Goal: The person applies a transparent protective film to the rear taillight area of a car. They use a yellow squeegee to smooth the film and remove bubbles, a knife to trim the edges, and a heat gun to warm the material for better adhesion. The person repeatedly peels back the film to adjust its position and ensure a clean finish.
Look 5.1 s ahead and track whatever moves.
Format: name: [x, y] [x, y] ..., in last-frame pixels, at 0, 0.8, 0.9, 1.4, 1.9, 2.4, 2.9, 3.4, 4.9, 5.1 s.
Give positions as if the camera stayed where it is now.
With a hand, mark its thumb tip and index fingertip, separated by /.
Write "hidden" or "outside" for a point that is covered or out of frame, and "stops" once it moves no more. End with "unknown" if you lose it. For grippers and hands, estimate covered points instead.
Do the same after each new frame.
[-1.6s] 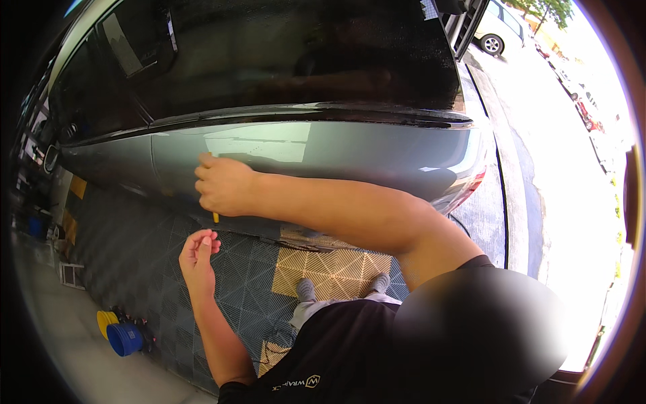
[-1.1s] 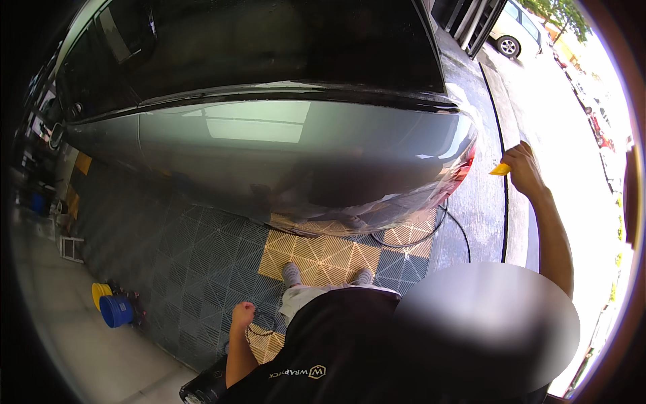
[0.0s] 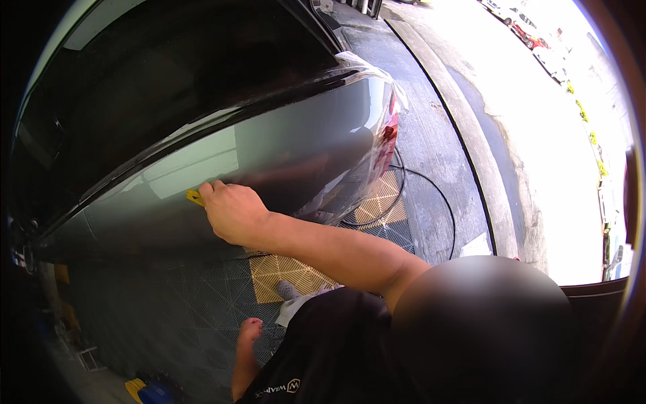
yellow squeegee: [196, 197] [394, 101] [367, 111] [184, 197] [183, 201] [181, 206] [205, 207] [174, 202] [172, 189] [194, 184]
left hand: [260, 322]/[261, 323] [216, 288]/[213, 284] [194, 280]/[190, 275] [125, 186]/[120, 173] [121, 186]/[117, 177] [174, 162]/[171, 148] [206, 136]/[203, 134] [115, 200]/[109, 192] [141, 181]/[138, 178] [143, 187]/[142, 184]
right hand: [211, 213]/[216, 201] [402, 108]/[401, 96] [381, 122]/[372, 108] [196, 211]/[176, 195] [192, 214]/[172, 197] [179, 226]/[170, 204] [186, 231]/[178, 217] [177, 214]/[162, 193] [179, 204]/[160, 183] [194, 199]/[179, 177]

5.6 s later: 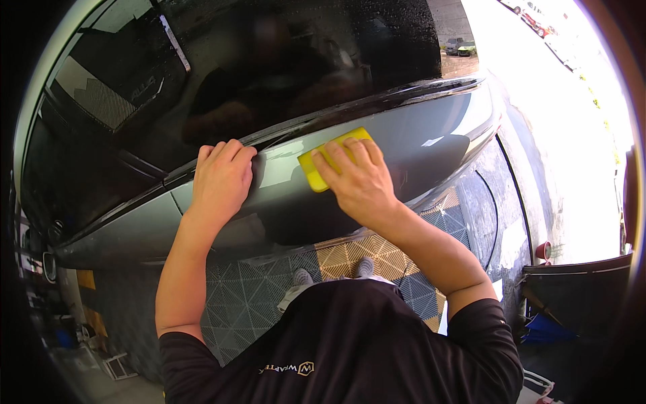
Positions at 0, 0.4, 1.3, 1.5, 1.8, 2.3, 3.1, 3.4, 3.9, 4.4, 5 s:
yellow squeegee: [335, 159] [312, 152] [296, 155] [448, 125] [142, 247] [289, 175] [472, 92] [436, 123] [458, 124] [454, 89] [530, 110]
transparent protective film: [464, 141] [464, 141] [464, 141] [464, 141] [464, 141] [464, 141] [464, 141] [464, 141] [454, 99] [467, 106] [467, 106]
left hand: [247, 161]/[253, 153] [213, 171]/[217, 162] [142, 204]/[143, 197] [127, 221]/[129, 217] [89, 193]/[92, 181] [122, 214]/[126, 206] [312, 136]/[313, 133] [477, 79]/[477, 70] [464, 67]/[452, 63] [473, 48]/[468, 35] [501, 133]/[495, 128]
right hand: [337, 171]/[320, 145] [290, 170]/[277, 145] [278, 168]/[273, 142] [407, 139]/[415, 122] [155, 259]/[153, 242] [305, 189]/[307, 156] [492, 105]/[490, 98] [474, 124]/[474, 106] [487, 126]/[483, 110] [502, 87]/[501, 77] [525, 88]/[509, 79]

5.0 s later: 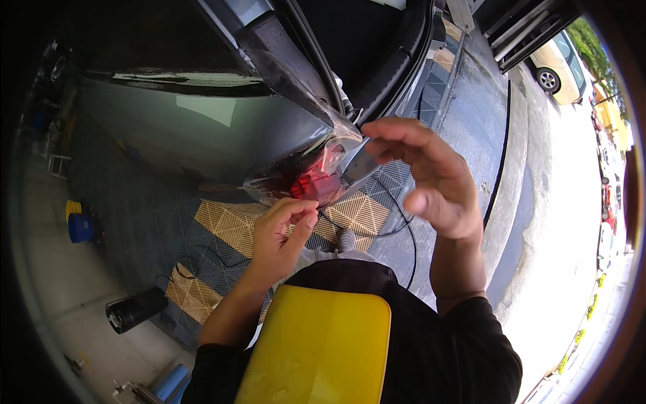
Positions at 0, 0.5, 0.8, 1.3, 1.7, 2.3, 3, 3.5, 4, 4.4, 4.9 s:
transparent protective film: [318, 141] [325, 133] [308, 141] [307, 130] [314, 131] [314, 132] [315, 135] [316, 135] [316, 136] [316, 137] [311, 138]
left hand: [314, 215]/[316, 201] [336, 171]/[346, 155] [335, 165]/[337, 162] [350, 158]/[339, 146] [360, 160]/[347, 145] [363, 161]/[351, 147] [357, 159]/[349, 145] [359, 161]/[351, 146] [365, 159]/[353, 146] [367, 158]/[354, 147] [362, 164]/[349, 147]
right hand: [385, 180]/[377, 137] [359, 134]/[354, 130] [337, 139]/[333, 139] [344, 129]/[340, 130] [351, 125]/[344, 124] [350, 123]/[337, 122] [354, 118]/[334, 122] [353, 111]/[332, 115] [344, 88]/[337, 92] [343, 93]/[333, 92] [344, 123]/[336, 123]

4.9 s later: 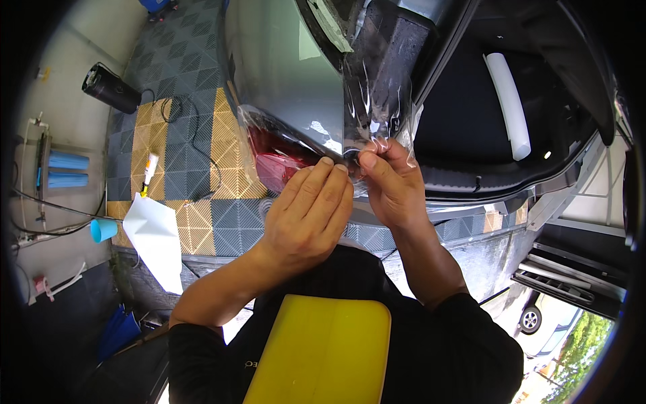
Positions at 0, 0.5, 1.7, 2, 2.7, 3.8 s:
transparent protective film: [333, 136] [344, 144] [331, 156] [326, 148] [329, 139] [328, 148]
left hand: [336, 202]/[344, 178] [349, 202]/[348, 176] [343, 190]/[349, 167] [341, 190]/[347, 172] [343, 196]/[347, 176] [334, 178]/[344, 161]
right hand: [366, 158]/[362, 151] [479, 206]/[497, 156] [372, 157]/[358, 146] [373, 156]/[360, 147] [360, 140]/[359, 150] [363, 147]/[351, 141]

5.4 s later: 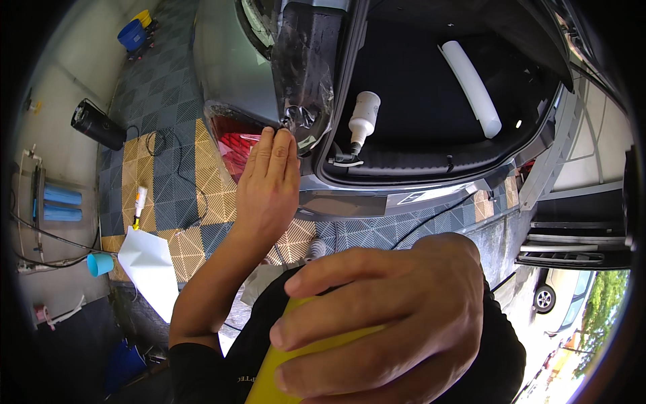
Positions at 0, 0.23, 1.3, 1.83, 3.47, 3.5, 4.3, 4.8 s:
yellow squeegee: [313, 348] [292, 342] [216, 181] [214, 268] [108, 270] stops
transparent protective film: [278, 116] [282, 114] [316, 127] [299, 117] stops
yellow and black wand tool with hose: hidden hidden hidden hidden hidden hidden [112, 171] [131, 180]
left hand: [293, 163]/[287, 139] [296, 166]/[290, 140] [307, 189]/[301, 170] [318, 200]/[319, 192] [180, 311]/[187, 314] [171, 303]/[178, 307] [56, 243]/[56, 244] [35, 263]/[34, 274]
right hand: [340, 392]/[321, 393] [328, 364]/[313, 362] [327, 177]/[308, 157] [215, 259]/[193, 235] [193, 271]/[187, 262] [188, 274]/[182, 265] [109, 186]/[114, 162] [127, 193]/[138, 176]

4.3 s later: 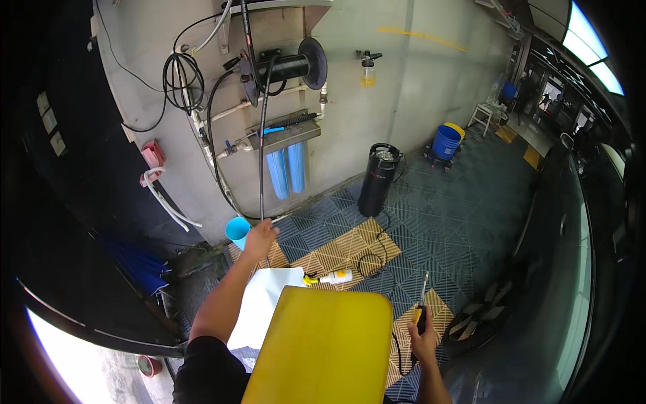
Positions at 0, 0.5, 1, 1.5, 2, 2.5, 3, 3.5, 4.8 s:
yellow and black wand tool with hose: [420, 318] [426, 351] [441, 364] outside [419, 400] outside hidden hidden hidden
blue valve handle: [206, 144] [197, 134] [204, 145] [215, 138] hidden hidden hidden hidden hidden
left hand: [274, 228]/[267, 221] [207, 140]/[193, 139] [204, 152]/[200, 146] [217, 153]/[213, 140] [288, 222]/[286, 211] [475, 398]/[483, 390] unknown
right hand: [407, 325]/[424, 309] [414, 355]/[430, 352] [428, 367]/[444, 366] outside outside/[426, 403] unknown

